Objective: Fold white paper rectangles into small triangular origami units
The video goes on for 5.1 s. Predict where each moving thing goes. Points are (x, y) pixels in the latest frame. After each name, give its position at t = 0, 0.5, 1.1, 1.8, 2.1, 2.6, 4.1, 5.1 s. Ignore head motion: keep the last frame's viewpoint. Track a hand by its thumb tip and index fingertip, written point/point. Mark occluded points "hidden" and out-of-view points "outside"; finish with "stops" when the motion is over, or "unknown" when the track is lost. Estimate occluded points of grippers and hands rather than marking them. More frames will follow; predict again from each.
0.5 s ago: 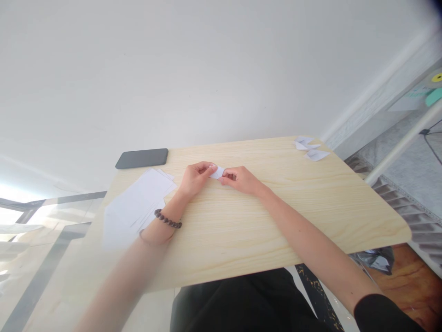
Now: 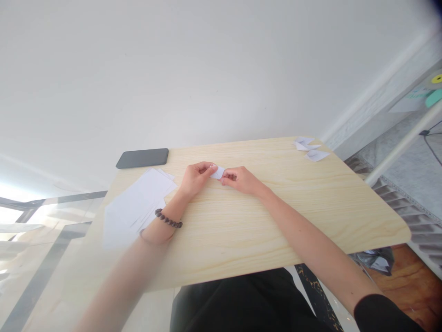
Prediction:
white folded paper boat: (218, 172) (218, 172) (221, 171) (220, 167) (219, 168) (219, 169) (222, 165) (221, 164)
right hand: (224, 182)/(223, 185) (224, 181)/(224, 185) (226, 171)/(223, 171) (227, 167)/(224, 170) (226, 169)/(226, 173) (225, 172)/(227, 176) (234, 160)/(232, 161) (235, 159)/(232, 161)

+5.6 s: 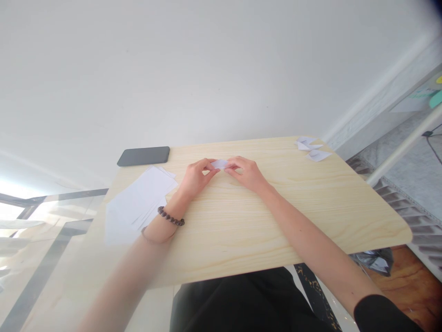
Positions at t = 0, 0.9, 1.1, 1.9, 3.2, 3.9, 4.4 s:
left hand: (220, 171)/(215, 173) (218, 167)/(212, 164) (217, 166)/(215, 165) (218, 169)/(219, 166) (217, 169)/(220, 170) stops

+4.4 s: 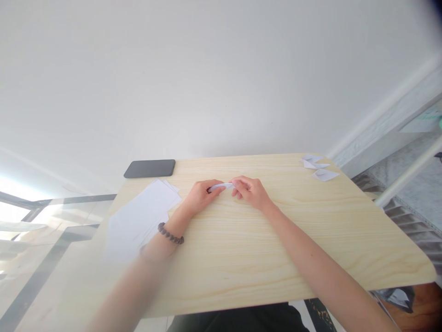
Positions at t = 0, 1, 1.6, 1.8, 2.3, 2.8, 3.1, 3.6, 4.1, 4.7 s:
left hand: (224, 188)/(226, 188) (222, 188)/(222, 188) (223, 188)/(224, 188) (223, 189)/(222, 189) (223, 190)/(222, 189) (219, 188)/(221, 180) (221, 190)/(222, 187) (220, 187)/(222, 186) (220, 183)/(221, 180) (222, 191)/(223, 191)
right hand: (235, 184)/(231, 187) (231, 190)/(232, 188) (232, 190)/(232, 188) (231, 190)/(231, 189) (232, 188)/(232, 187) (232, 187)/(232, 187) (233, 188)/(232, 187) (233, 187)/(232, 188) (241, 181)/(233, 177) (231, 192)/(230, 189)

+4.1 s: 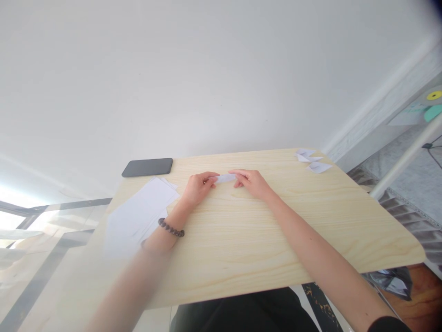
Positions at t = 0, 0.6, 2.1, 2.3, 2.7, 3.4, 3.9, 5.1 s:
left hand: (216, 178)/(218, 176) (219, 186)/(220, 186) (213, 178)/(214, 180) (214, 179)/(214, 181) (220, 185)/(219, 186) (216, 184)/(219, 182) (219, 183)/(221, 184) (220, 189)/(220, 183)
right hand: (237, 176)/(229, 173) (228, 186)/(227, 185) (236, 173)/(233, 175) (235, 174)/(234, 177) (228, 183)/(229, 185) (234, 182)/(228, 181) (230, 183)/(229, 185) (229, 186)/(226, 183)

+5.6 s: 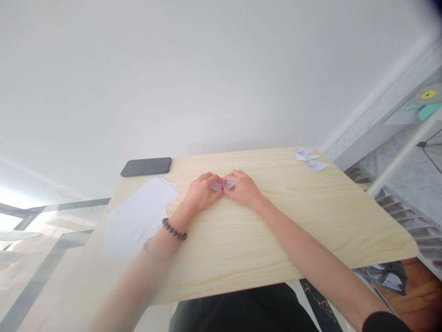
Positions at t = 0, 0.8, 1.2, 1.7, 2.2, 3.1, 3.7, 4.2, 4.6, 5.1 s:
white folded paper boat: (222, 184) (223, 184) (222, 184) (220, 180) (220, 182) (220, 181) (221, 179) (251, 170) (308, 176) (321, 175)
left hand: (221, 188)/(223, 184) (223, 187)/(222, 183) (223, 187)/(222, 184) (216, 186)/(215, 184) (213, 184)/(216, 185) (212, 180)/(213, 180) (212, 180)/(211, 179) (224, 188)/(223, 176) (229, 190)/(229, 178) (228, 190)/(229, 178)
right hand: (226, 187)/(223, 185) (226, 187)/(224, 184) (226, 186)/(224, 184) (233, 181)/(230, 181) (231, 183)/(226, 185) (231, 178)/(226, 178) (233, 175)/(230, 175) (264, 168)/(263, 169) (321, 175)/(320, 174) (332, 175)/(332, 171)

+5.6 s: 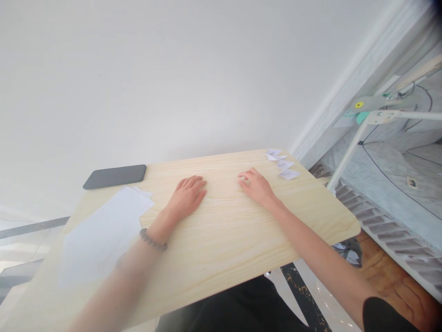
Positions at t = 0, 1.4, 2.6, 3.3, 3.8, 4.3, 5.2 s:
white rectangular paper sheet: (107, 219) (107, 219) (105, 211) (98, 200) (170, 189) (181, 192) (192, 188)
left hand: (204, 192)/(207, 184) (144, 209)/(138, 196) (124, 199)/(103, 183) (118, 185)/(103, 174) (169, 169)/(172, 170) unknown
right hand: (242, 181)/(239, 177) (190, 190)/(185, 189) (190, 190)/(186, 189) (190, 191)/(185, 189) (191, 187)/(190, 184) (195, 190)/(197, 195) (206, 185)/(201, 185)

